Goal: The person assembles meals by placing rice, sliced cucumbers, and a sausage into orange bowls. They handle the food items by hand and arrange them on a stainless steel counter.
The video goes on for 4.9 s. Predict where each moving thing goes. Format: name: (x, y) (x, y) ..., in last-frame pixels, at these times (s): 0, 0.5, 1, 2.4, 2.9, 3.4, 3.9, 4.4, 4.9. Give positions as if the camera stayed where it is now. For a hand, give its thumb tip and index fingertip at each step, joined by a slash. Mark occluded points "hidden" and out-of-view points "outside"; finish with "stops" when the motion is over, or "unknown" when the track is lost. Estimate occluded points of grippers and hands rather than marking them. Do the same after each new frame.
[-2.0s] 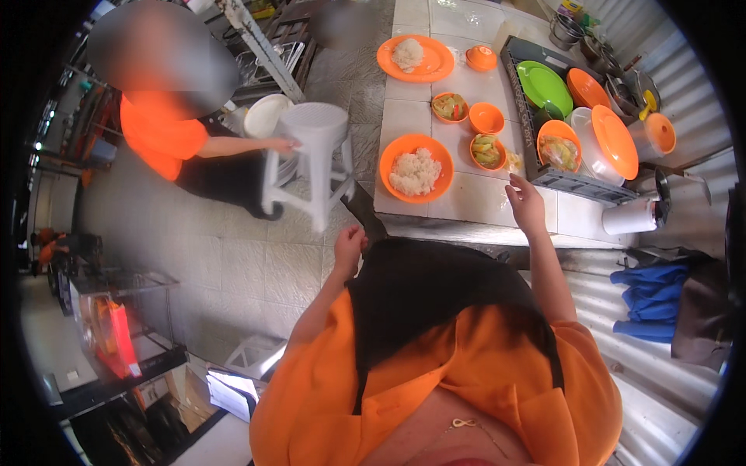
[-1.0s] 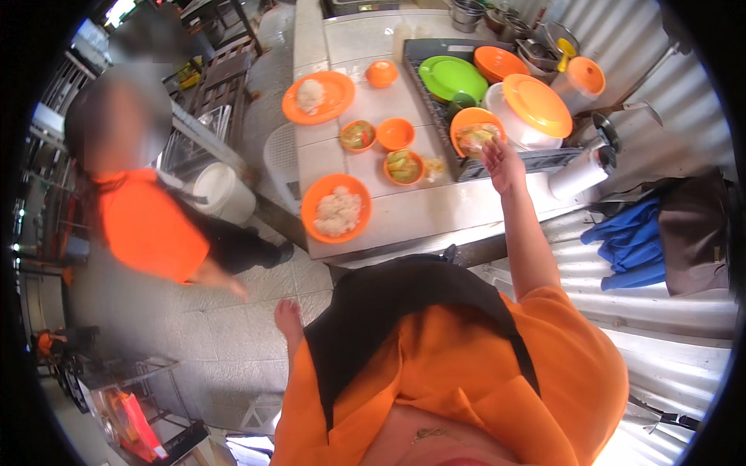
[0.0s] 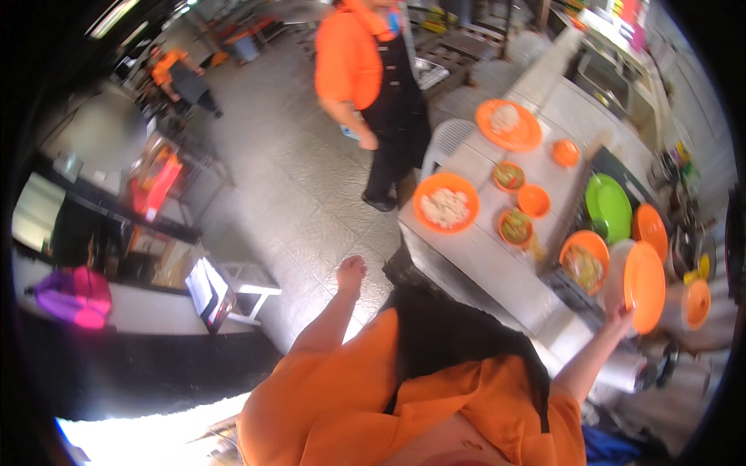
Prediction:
large orange plate: (645, 287) (648, 292) (649, 294) (492, 277) (465, 271) (466, 262) (443, 249) (368, 245) (358, 250)
red sausage: hidden hidden hidden (655, 281) (651, 286) (659, 283) (581, 167) (535, 142) (520, 133)
left hand: (361, 260)/(360, 257) (349, 242)/(349, 240) (356, 243)/(355, 240) (415, 249)/(423, 238) (418, 261)/(421, 258) (415, 254)/(420, 247) (388, 252)/(392, 245) (317, 271)/(318, 264) (307, 274)/(307, 269)
right hand: (634, 305)/(630, 302) (638, 313)/(636, 308) (643, 315)/(641, 308) (654, 290)/(649, 292) (654, 302)/(654, 302) (669, 283)/(677, 286) (595, 168)/(600, 168) (540, 137)/(549, 139) (516, 144)/(523, 142)

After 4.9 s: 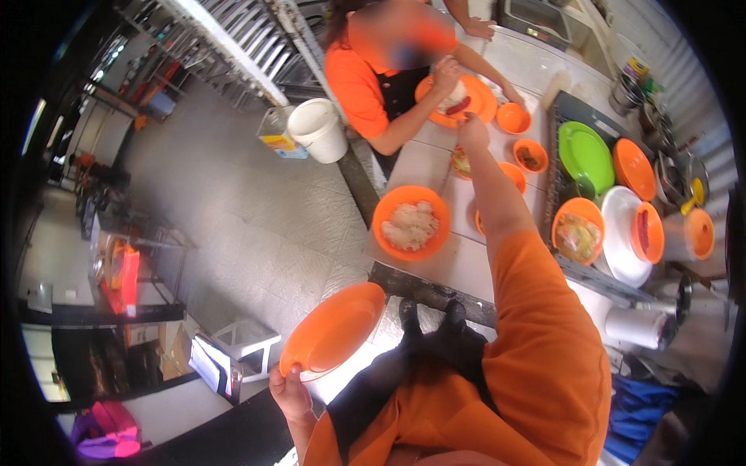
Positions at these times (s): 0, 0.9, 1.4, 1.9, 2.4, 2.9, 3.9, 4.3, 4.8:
large orange plate: (332, 330) (471, 318) (434, 319) (331, 278) (275, 284) (553, 192) (643, 233) stops
red sausage: (645, 231) (637, 217) (641, 224) (577, 153) (414, 201) stops
left hand: (294, 366)/(291, 360) (371, 319)/(373, 299) (347, 326)/(345, 313) (255, 317)/(247, 290) (234, 332)/(230, 310) (474, 174)/(492, 169) (610, 219)/(604, 205) (320, 195)/(311, 182) (357, 211)/(366, 216)
right hand: (458, 120)/(465, 114) (645, 230)/(643, 231) (643, 231)/(648, 231) (584, 164)/(584, 166) (420, 212)/(426, 193) (529, 320)/(529, 312) (561, 321)/(579, 309) (515, 294)/(535, 272) (514, 277)/(533, 259)

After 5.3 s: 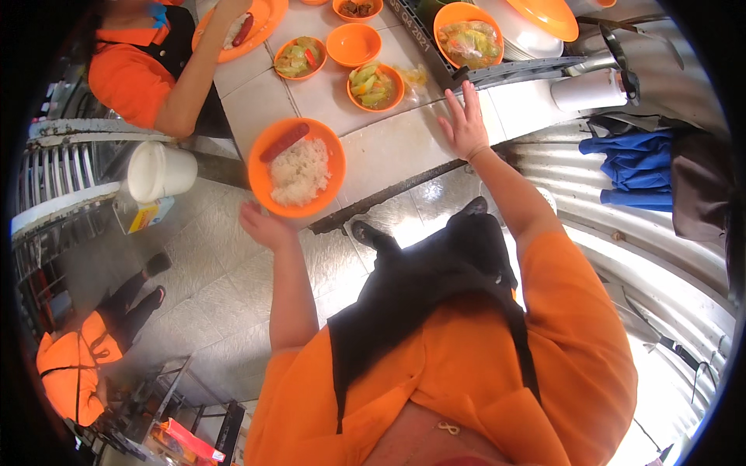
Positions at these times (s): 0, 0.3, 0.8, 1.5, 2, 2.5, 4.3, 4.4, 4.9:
wide orange bowl of rice: (296, 167) (296, 167) (296, 167) (296, 167) (296, 167) (296, 167) (303, 172) (317, 169) (374, 163)
left hand: (245, 208)/(245, 203) (246, 205)/(246, 200) (246, 206)/(243, 201) (248, 230)/(256, 222) (396, 277)/(398, 270) (403, 289)/(401, 278) (556, 423)/(555, 454) (540, 416)/(531, 445) (350, 271)/(335, 271)
right hand: (439, 118)/(447, 90) (438, 117)/(447, 88) (440, 117)/(449, 88) (442, 114)/(448, 88) (448, 108)/(452, 83) (453, 112)/(456, 84) (342, 161)/(335, 164) (362, 154)/(354, 158) (416, 153)/(395, 158)

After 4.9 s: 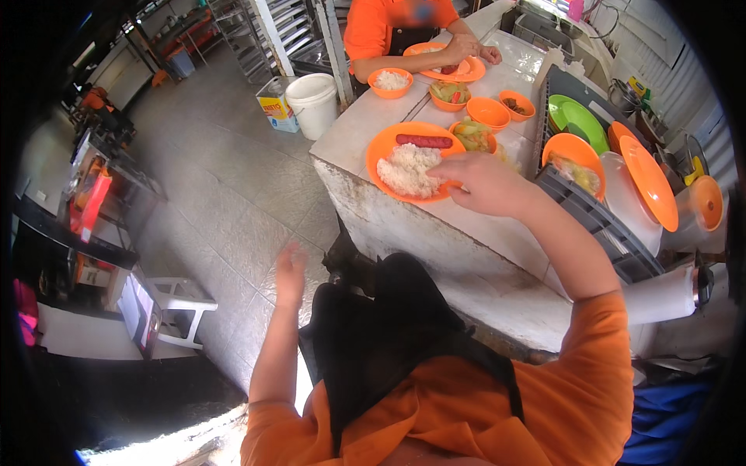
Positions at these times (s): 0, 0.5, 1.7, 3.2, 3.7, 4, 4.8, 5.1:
clump of white rice: hidden hidden (407, 156) (415, 171) hidden hidden hidden hidden
left hand: (303, 254)/(297, 245) (351, 289)/(339, 278) (342, 285)/(333, 280) stops
right hand: (453, 190)/(434, 175) (404, 188)/(393, 175) (432, 177)/(414, 165) (437, 184)/(406, 154) (459, 381)/(404, 365) (430, 171)/(406, 140) (449, 152)/(439, 143) (452, 158)/(446, 147)

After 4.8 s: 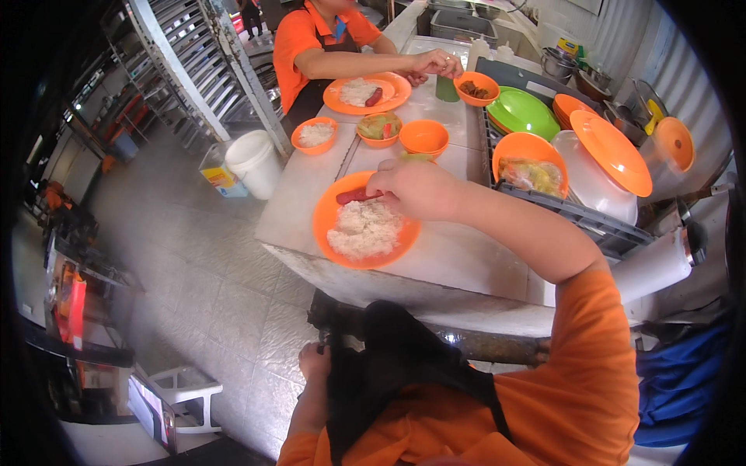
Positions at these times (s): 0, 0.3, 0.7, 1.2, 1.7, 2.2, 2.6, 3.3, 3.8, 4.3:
right hand: (389, 203)/(376, 196) (394, 210)/(384, 199) (502, 113)/(499, 109) (496, 139)/(499, 134) (497, 140)/(499, 135) (496, 138)/(503, 131) (495, 138)/(502, 133) (493, 135)/(501, 128) (497, 129)/(502, 124) (505, 118)/(503, 117)

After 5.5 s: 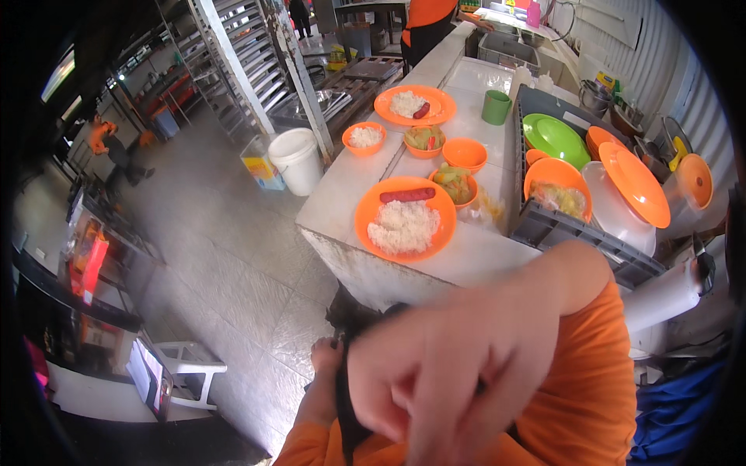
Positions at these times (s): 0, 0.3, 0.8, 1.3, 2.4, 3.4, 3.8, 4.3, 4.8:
cucumber slice: hidden hidden (452, 176) (454, 175) (470, 438) hidden hidden hidden hidden
left hand: (342, 339)/(336, 340) (344, 340)/(336, 337) (344, 341)/(337, 338) (344, 341)/(336, 337) (343, 341)/(336, 338) (344, 341)/(336, 338) (341, 340)/(334, 338) (342, 347)/(327, 336) (349, 360)/(330, 341)
right hand: (441, 439)/(413, 439) (432, 146)/(431, 145) (466, 178)/(463, 174) (467, 177)/(466, 171) (480, 429)/(431, 427) (446, 180)/(444, 167) (452, 188)/(447, 178) (430, 197)/(429, 179) (423, 197)/(424, 176)

